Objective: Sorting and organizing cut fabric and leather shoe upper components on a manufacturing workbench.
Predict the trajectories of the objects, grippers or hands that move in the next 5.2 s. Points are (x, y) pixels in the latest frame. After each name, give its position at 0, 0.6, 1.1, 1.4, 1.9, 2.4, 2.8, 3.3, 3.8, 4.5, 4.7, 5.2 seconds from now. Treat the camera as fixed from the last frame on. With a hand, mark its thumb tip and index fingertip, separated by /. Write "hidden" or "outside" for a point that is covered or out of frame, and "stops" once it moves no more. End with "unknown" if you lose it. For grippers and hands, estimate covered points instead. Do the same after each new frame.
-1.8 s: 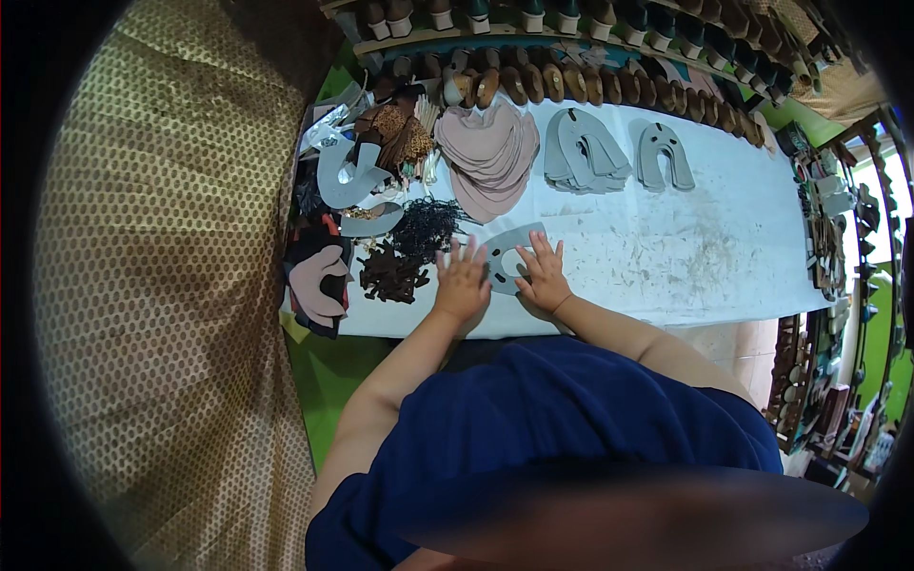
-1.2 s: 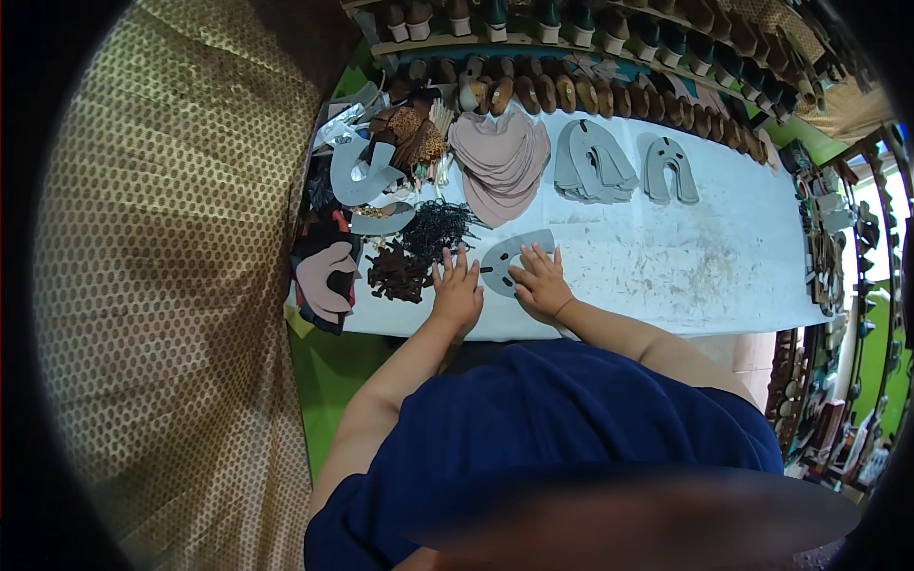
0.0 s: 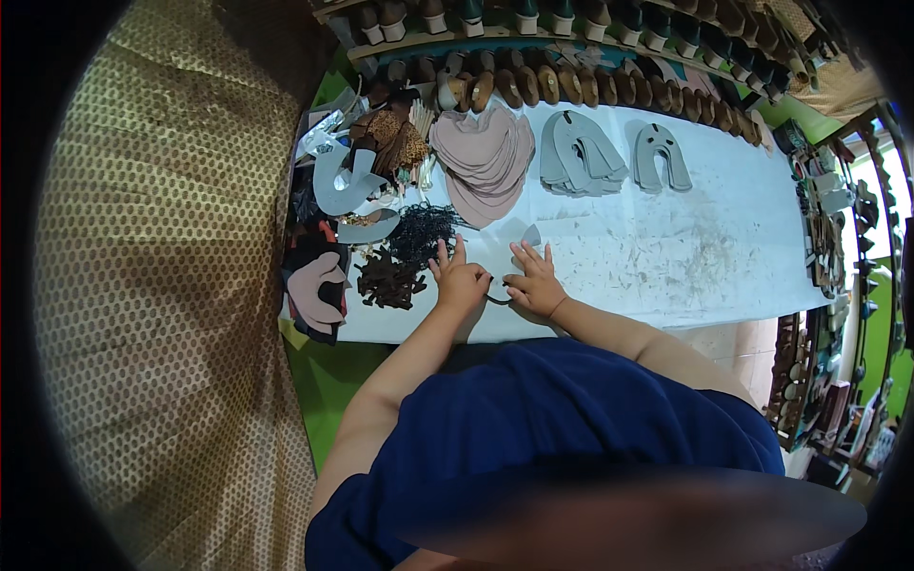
gray U-shaped shoe upper with dark tabs: (498, 263) (500, 254) (493, 253) (493, 253) (493, 253) (493, 253) (493, 253) (489, 250) (587, 229) (657, 226) (665, 199) (647, 152)
left hand: (488, 278)/(485, 277) (497, 291)/(482, 252) (492, 297)/(486, 259) (437, 302)/(415, 264) (408, 320)/(363, 303) (416, 324)/(370, 298) (416, 298)/(368, 282) (486, 274)/(455, 264) (574, 229)/(565, 221) (575, 228)/(544, 194) (551, 258)/(512, 220) (553, 277)/(513, 232)
right hand: (507, 292)/(508, 282) (507, 291)/(508, 255) (506, 289)/(507, 252) (502, 300)/(493, 263) (496, 294)/(490, 255) (519, 308)/(508, 273) unknown

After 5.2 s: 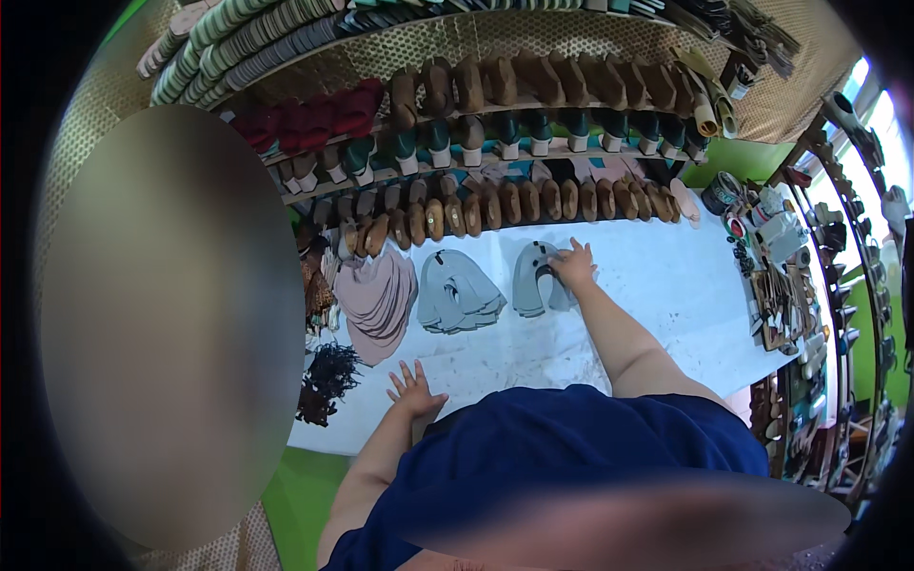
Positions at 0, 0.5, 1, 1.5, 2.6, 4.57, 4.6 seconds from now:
right hand: (546, 265)/(552, 257) (548, 253)/(560, 242) (542, 257)/(548, 244) (529, 279)/(534, 282) (519, 279)/(528, 252) (534, 295)/(541, 265) (541, 306)/(548, 276)

